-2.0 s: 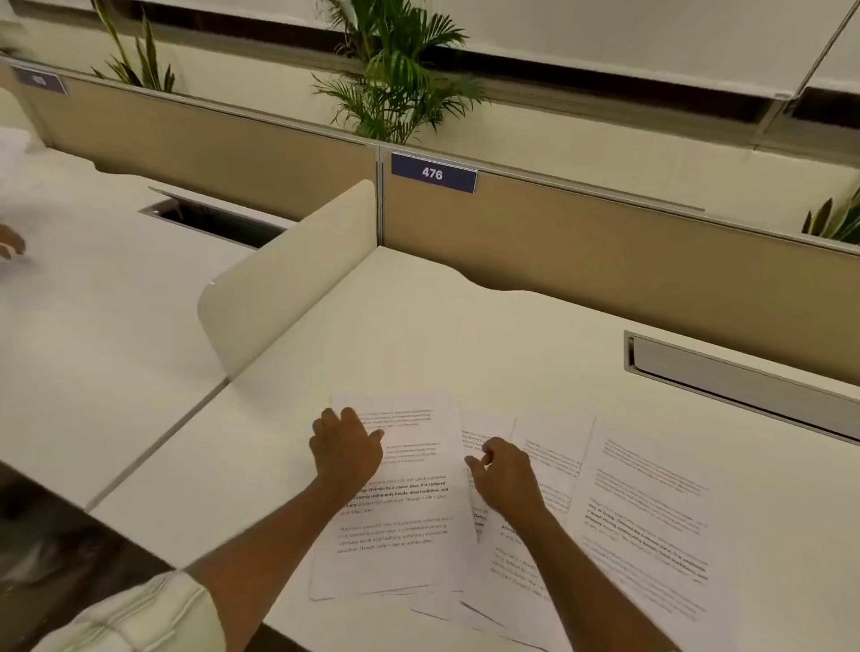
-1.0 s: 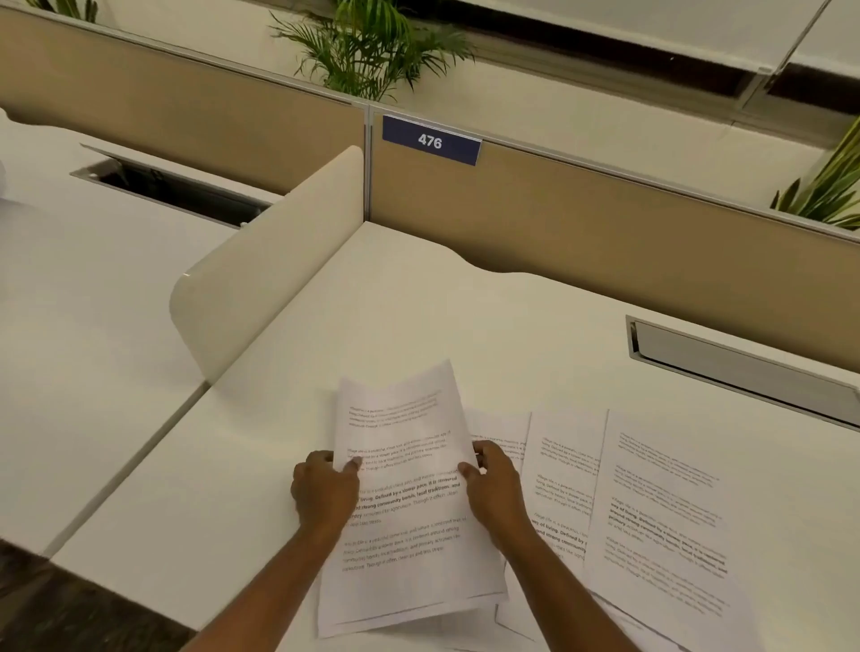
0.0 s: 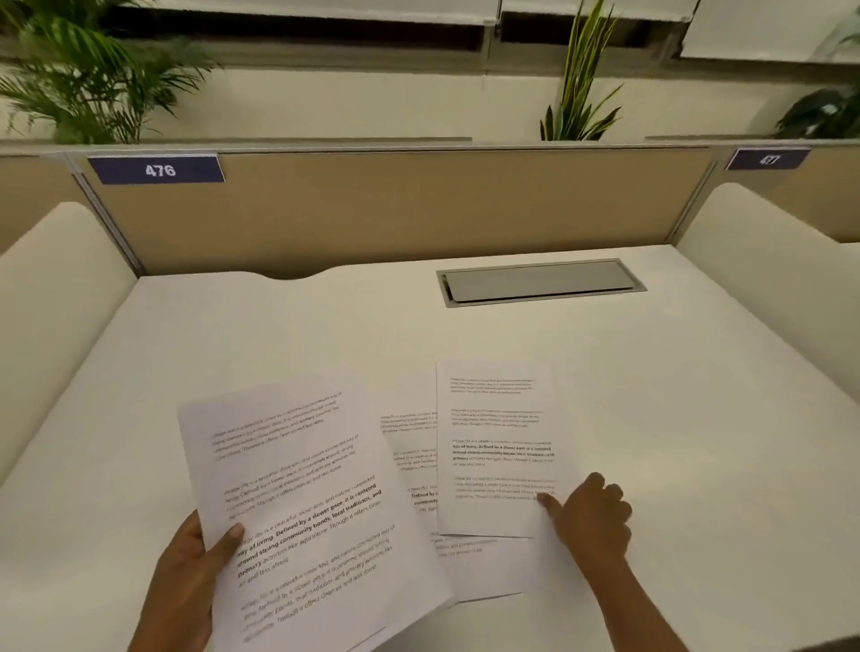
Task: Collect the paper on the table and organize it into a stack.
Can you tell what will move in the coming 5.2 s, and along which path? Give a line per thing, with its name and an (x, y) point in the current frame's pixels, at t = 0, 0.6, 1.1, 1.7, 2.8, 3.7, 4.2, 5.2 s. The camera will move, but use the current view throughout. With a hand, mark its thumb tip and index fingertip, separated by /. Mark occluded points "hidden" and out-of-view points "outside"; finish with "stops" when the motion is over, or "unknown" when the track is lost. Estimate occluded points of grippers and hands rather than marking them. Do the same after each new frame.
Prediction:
stack of printed paper: (306, 518) (340, 524) (349, 539) (351, 574) (565, 483) (522, 474) (499, 512) (205, 577)
printed paper sheet: (500, 450) (507, 447) (543, 427) (458, 516) hidden hidden hidden hidden
printed paper sheet: hidden hidden hidden hidden (369, 518) (369, 518) (369, 518) (389, 514)
left hand: (240, 533)/(245, 504) (276, 537)/(275, 510) (281, 552)/(279, 524) (375, 538)/(377, 509) (410, 506)/(350, 504) (426, 494)/(428, 473) (434, 508)/(440, 495) (133, 633)/(124, 578)
right hand: (542, 495)/(588, 496) (583, 501)/(584, 493) (627, 454)/(622, 450) (559, 507)/(564, 515) (629, 536)/(632, 524) (589, 522)/(584, 501) (550, 559)/(551, 490) (415, 530)/(450, 492)

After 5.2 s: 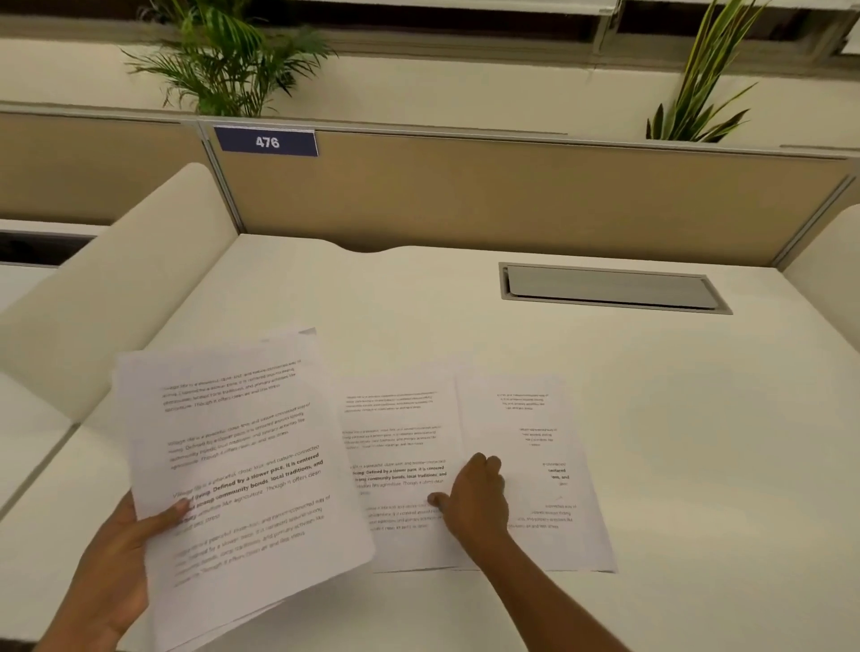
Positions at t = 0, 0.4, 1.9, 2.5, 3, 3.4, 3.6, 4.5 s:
stack of printed paper: (245, 484) (208, 477) (289, 484) (314, 481) (293, 515) (338, 484) (305, 480) (315, 473)
printed paper sheet: (400, 468) (419, 420) hidden hidden hidden hidden hidden hidden
printed paper sheet: hidden hidden (443, 456) (457, 434) (348, 440) (343, 477) (310, 477) (318, 470)
printed paper sheet: (540, 470) (540, 470) (540, 470) (540, 470) (540, 470) (540, 470) (540, 470) (535, 427)
left hand: (185, 509)/(186, 467) (153, 499)/(154, 463) (238, 494)/(234, 470) (263, 483)/(257, 461) (278, 453)/(294, 457) (291, 487)/(289, 465) (259, 486)/(257, 462) (265, 473)/(265, 453)
right hand: (426, 496)/(467, 471) (481, 437)/(482, 428) (508, 475)/(556, 460) (518, 441)/(526, 433) (328, 585)/(310, 553) (277, 622)/(302, 516) (484, 464)/(527, 447) (596, 461)/(593, 468)

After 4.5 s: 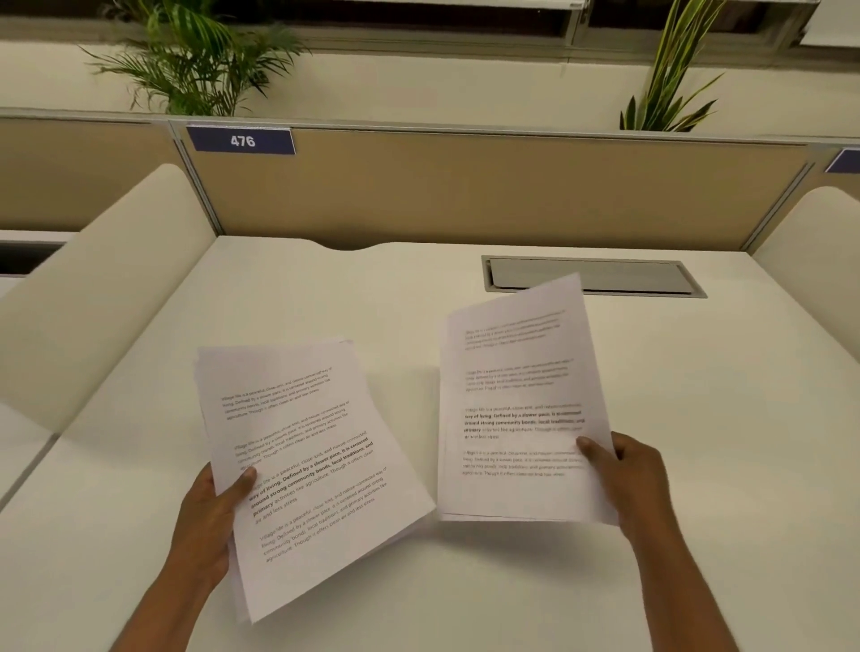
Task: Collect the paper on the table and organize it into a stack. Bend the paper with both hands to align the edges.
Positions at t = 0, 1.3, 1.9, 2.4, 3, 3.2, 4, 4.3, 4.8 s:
stack of printed paper: (306, 470) (432, 386) (415, 419) (416, 420) (430, 432) (416, 430) (433, 472) (412, 443) (414, 412)
left hand: (255, 473)/(254, 453) (355, 424)/(349, 401) (371, 420)/(363, 391) (375, 431)/(367, 406) (393, 438)/(383, 408) (382, 427)/(374, 404) (307, 464)/(315, 453) (341, 447)/(335, 437) (339, 420)/(329, 405)
right hand: (582, 442)/(579, 449) (470, 451)/(475, 422) (457, 423)/(468, 402) (461, 427)/(475, 399) (451, 439)/(471, 415) (466, 438)/(488, 420) (520, 481)/(513, 472) (496, 459)/(489, 450) (485, 428)/(499, 412)

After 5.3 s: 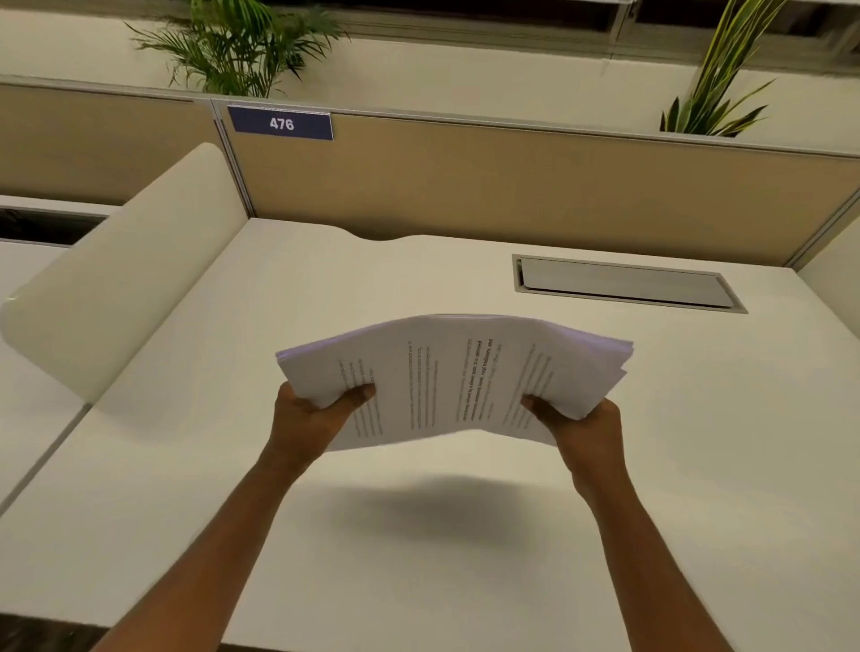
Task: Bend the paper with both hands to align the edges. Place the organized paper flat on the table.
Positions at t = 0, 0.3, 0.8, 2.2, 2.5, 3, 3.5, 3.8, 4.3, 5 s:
stack of printed paper: (450, 379) (453, 430) (451, 434) (414, 418) (411, 428) (450, 417) (481, 395) (473, 386) (437, 402) (454, 258)
left hand: (369, 390)/(358, 360) (378, 430)/(370, 411) (380, 448)/(369, 414) (358, 360)/(352, 346) (386, 358)/(386, 340) (433, 265)/(396, 210) (374, 460)/(402, 452) (381, 473)/(402, 455) (359, 474)/(377, 459) (399, 291)/(408, 289)
right hand: (523, 400)/(541, 380) (518, 444)/(533, 426) (520, 444)/(535, 418) (567, 450)/(554, 459) (534, 501)/(519, 493) (531, 525)/(511, 513) (544, 507)/(528, 502) (537, 491)/(522, 492) (513, 480)/(500, 488) (506, 297)/(501, 306)

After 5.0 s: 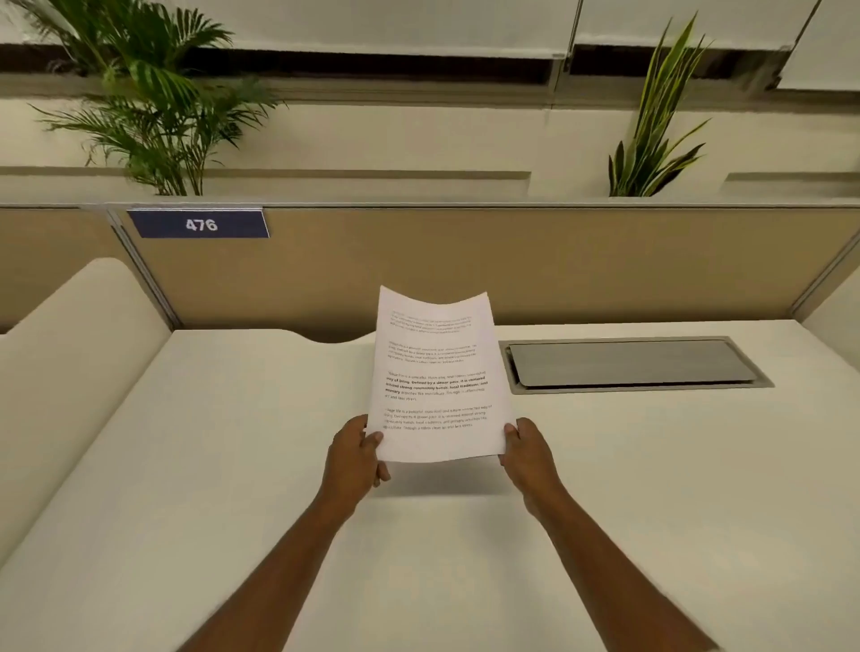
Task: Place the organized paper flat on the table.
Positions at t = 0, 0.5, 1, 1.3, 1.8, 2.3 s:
left hand: (372, 438)/(383, 429) (390, 422)/(387, 396) (393, 426)/(388, 411) (395, 428)/(383, 409) (392, 428)/(380, 406) (392, 427)/(373, 405)
right hand: (511, 427)/(508, 443) (505, 421)/(500, 429) (500, 440)/(516, 409) (500, 442)/(517, 409) (501, 444)/(511, 426) (499, 444)/(511, 415)

